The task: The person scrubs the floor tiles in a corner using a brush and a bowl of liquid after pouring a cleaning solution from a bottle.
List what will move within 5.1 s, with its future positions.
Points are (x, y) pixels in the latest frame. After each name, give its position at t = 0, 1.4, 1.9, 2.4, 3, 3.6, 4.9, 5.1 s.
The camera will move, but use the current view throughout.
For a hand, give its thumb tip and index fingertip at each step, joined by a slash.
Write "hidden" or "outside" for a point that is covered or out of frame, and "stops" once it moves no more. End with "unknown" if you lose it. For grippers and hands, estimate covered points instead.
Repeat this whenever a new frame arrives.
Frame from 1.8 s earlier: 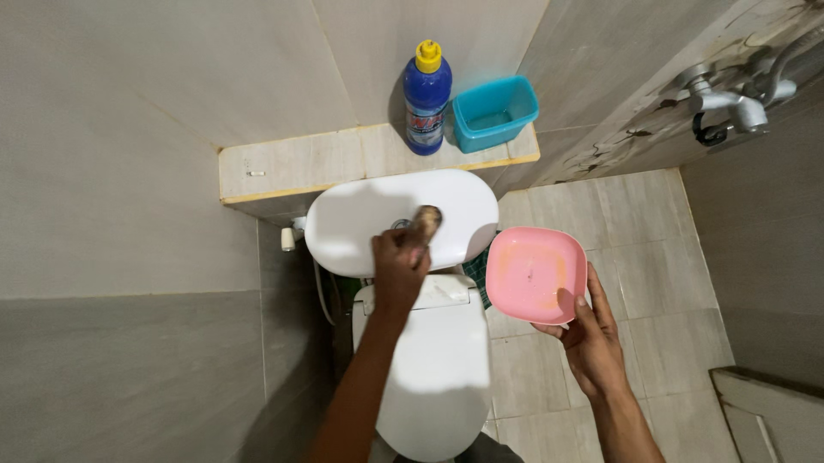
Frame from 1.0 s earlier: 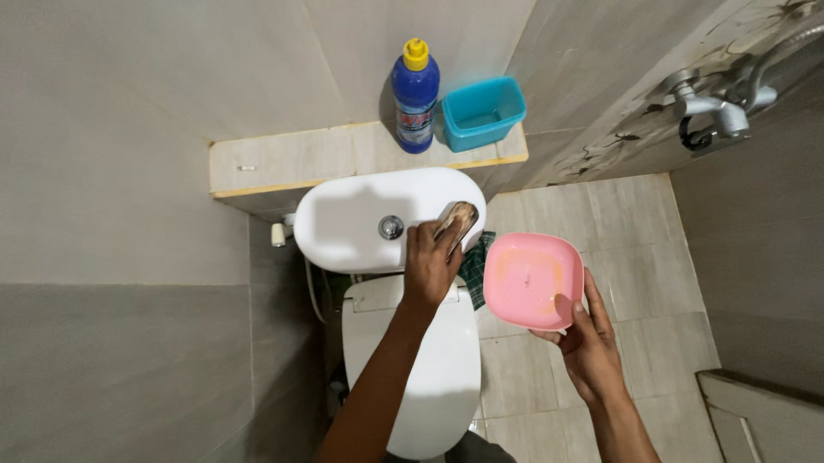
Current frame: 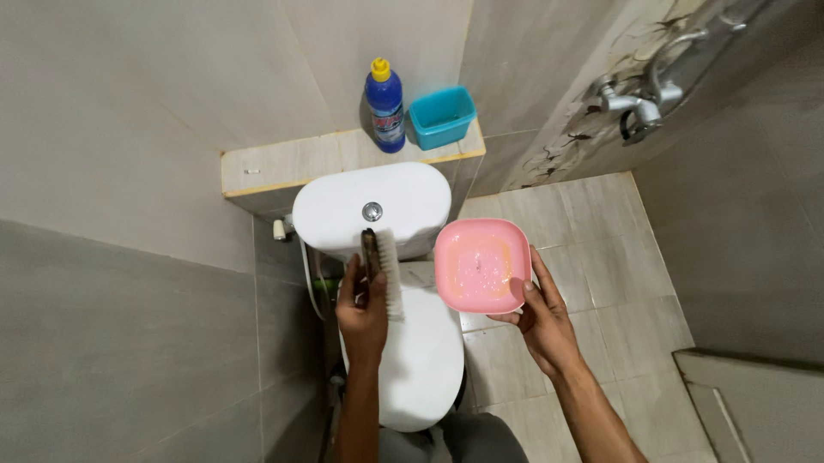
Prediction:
wooden scrub brush: (379, 273) (625, 373) (683, 353) (649, 295) (666, 255) (626, 260) (580, 278) (582, 281)
pink plastic bowl: (482, 266) (799, 424) outside outside outside (717, 232) (593, 280) (596, 291)
left hand: (380, 275)/(357, 256) (633, 388)/(612, 341) (695, 362)/(667, 324) (658, 297)/(626, 267) (675, 255)/(648, 231) (635, 263)/(610, 244) (583, 281)/(569, 268) (583, 281)/(573, 269)
right hand: (524, 282)/(529, 249) (748, 422)/(743, 382) outside/(820, 354) (823, 318)/(813, 286) (810, 246)/(789, 224) (698, 245)/(684, 230) (592, 291)/(589, 280) (601, 285)/(595, 274)

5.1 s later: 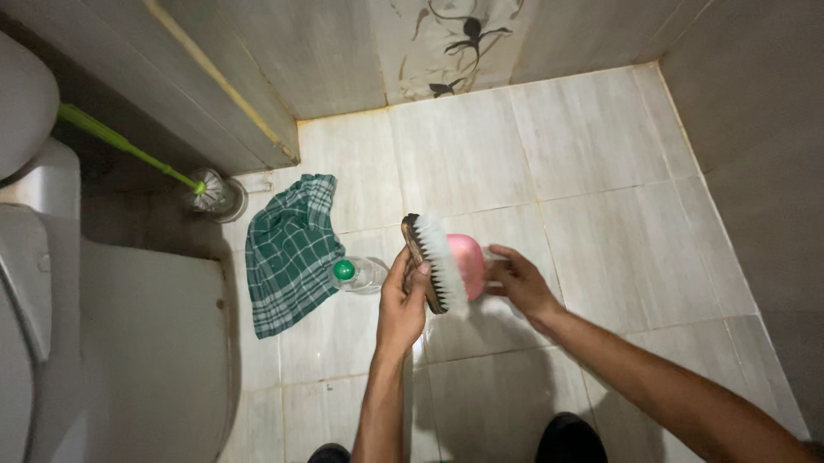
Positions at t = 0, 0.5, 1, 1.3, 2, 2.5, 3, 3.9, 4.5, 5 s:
wooden scrub brush: (431, 264) (472, 247) (504, 276) (514, 276) (505, 282) (493, 347) stops
clear bottle with green flip cap: (360, 274) (360, 274) (360, 274) (360, 274) (378, 267) (481, 271) (484, 283) (470, 286) (523, 244) (515, 209)
left hand: (426, 264)/(419, 238) (453, 244)/(454, 215) (350, 316)/(358, 255) (345, 318)/(356, 263) (366, 293)/(353, 236) (474, 325)/(462, 240) (456, 305)/(457, 262) (424, 273)/(430, 260) (426, 280)/(445, 265) (425, 297)/(425, 275)
right hand: (491, 268)/(491, 246) (498, 280)/(488, 239) (523, 299)/(522, 273) (531, 298)/(527, 275) (509, 285)/(525, 250) (464, 326)/(464, 252) (473, 330)/(466, 264) (459, 328)/(461, 278) (535, 269)/(517, 227) (501, 250)/(471, 246)

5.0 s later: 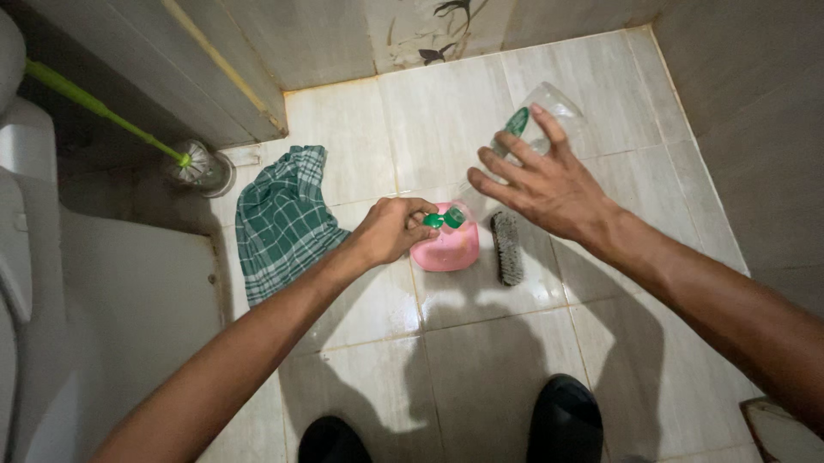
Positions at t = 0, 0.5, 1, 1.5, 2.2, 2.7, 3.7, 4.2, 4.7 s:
clear bottle with green flip cap: (515, 152) (499, 153) (485, 152) (462, 153) (480, 150) (491, 146) (492, 206) (456, 234) (453, 224)
left hand: (434, 235)/(432, 217) (434, 241)/(432, 220) (434, 240)/(431, 222) (432, 243)/(432, 226) (431, 239)/(430, 221) (428, 237)/(427, 217) (452, 215)/(448, 172) (463, 234)/(460, 165) (467, 223)/(458, 148)
right hand: (507, 178)/(477, 176) (484, 189)/(464, 187) (481, 187)/(456, 185) (470, 191)/(452, 196) (479, 192)/(459, 191) (480, 190)/(462, 186) (492, 227)/(496, 174) (464, 256)/(449, 211) (461, 247)/(448, 202)

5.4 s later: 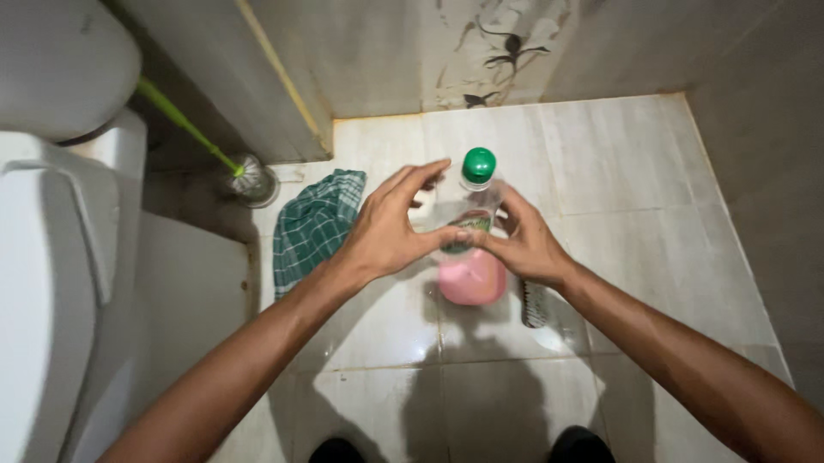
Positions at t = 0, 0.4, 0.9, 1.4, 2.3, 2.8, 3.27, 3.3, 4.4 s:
wooden scrub brush: (533, 298) (533, 298) (533, 298) (533, 298) (524, 285) (521, 280) (523, 273) (523, 270) (469, 277)
clear bottle with green flip cap: (469, 213) (383, 168) (368, 172) (372, 169) (389, 169) stops
left hand: (463, 237)/(448, 151) (385, 189)/(370, 151) (368, 189)/(358, 160) (371, 189)/(363, 158) (437, 272)/(420, 248) (435, 285)/(426, 270) (436, 294)/(424, 274) (437, 294)/(424, 272) (435, 288)/(433, 265)
right hand: (466, 238)/(467, 190) (416, 207)/(424, 152) (412, 217)/(416, 177) (391, 211)/(400, 169) (520, 296)/(543, 277) (521, 305)/(540, 282) (520, 297)/(538, 270) (520, 296)/(536, 269) (479, 292)/(458, 265)

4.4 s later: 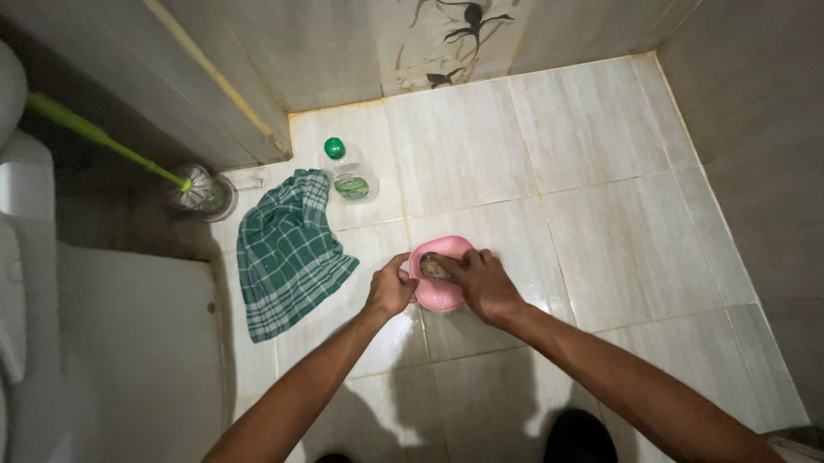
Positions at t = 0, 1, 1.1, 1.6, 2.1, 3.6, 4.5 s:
wooden scrub brush: (448, 271) (438, 274) (451, 263) (437, 275) (527, 208) (491, 233) (544, 208)
pink plastic bowl: (443, 273) (439, 271) (438, 272) (434, 274) (415, 287) (426, 280) (452, 273)
left hand: (417, 281)/(412, 256) (406, 275)/(409, 251) (406, 275)/(408, 251) (400, 276)/(401, 253) (384, 287)/(381, 262) (391, 259)/(404, 248) (412, 268)/(406, 245)
right hand: (461, 284)/(436, 258) (450, 296)/(431, 263) (458, 283)/(435, 255) (448, 302)/(430, 261) (521, 228)/(526, 194) (496, 258)/(493, 225) (543, 233)/(541, 201)

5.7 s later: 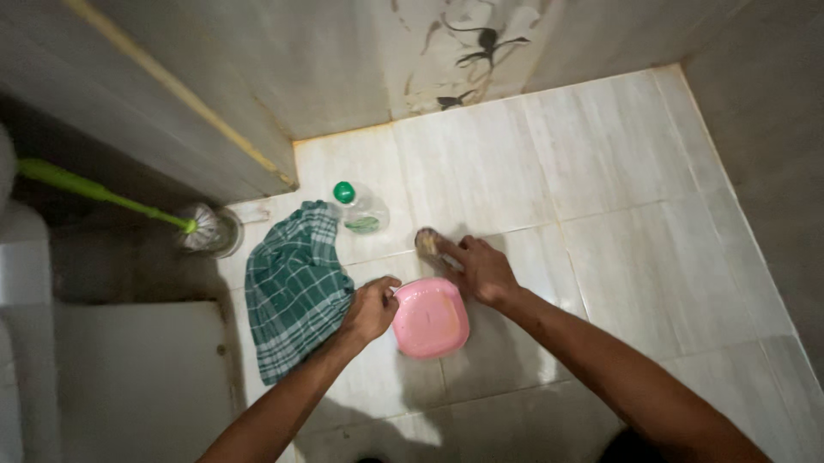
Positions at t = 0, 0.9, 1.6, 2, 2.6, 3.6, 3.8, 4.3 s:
wooden scrub brush: (440, 255) (481, 256) (514, 253) (500, 231) (519, 220) (535, 238) (538, 201) (509, 250)
pink plastic bowl: (430, 318) (422, 311) (420, 299) (423, 292) (410, 252) (402, 257) (404, 261) (398, 269)
left hand: (393, 299)/(399, 287) (385, 292)/(392, 285) (384, 285)/(388, 275) (396, 299)/(390, 284) (378, 264)/(379, 255) (374, 269)/(378, 265) (373, 272)/(381, 270) (369, 279)/(373, 270)
right hand: (449, 275)/(445, 247) (491, 281)/(483, 243) (514, 280)/(514, 244) (502, 254)/(506, 224) (514, 236)/(521, 211) (526, 265)/(542, 237) (534, 227)/(541, 197) (512, 277)/(505, 242)

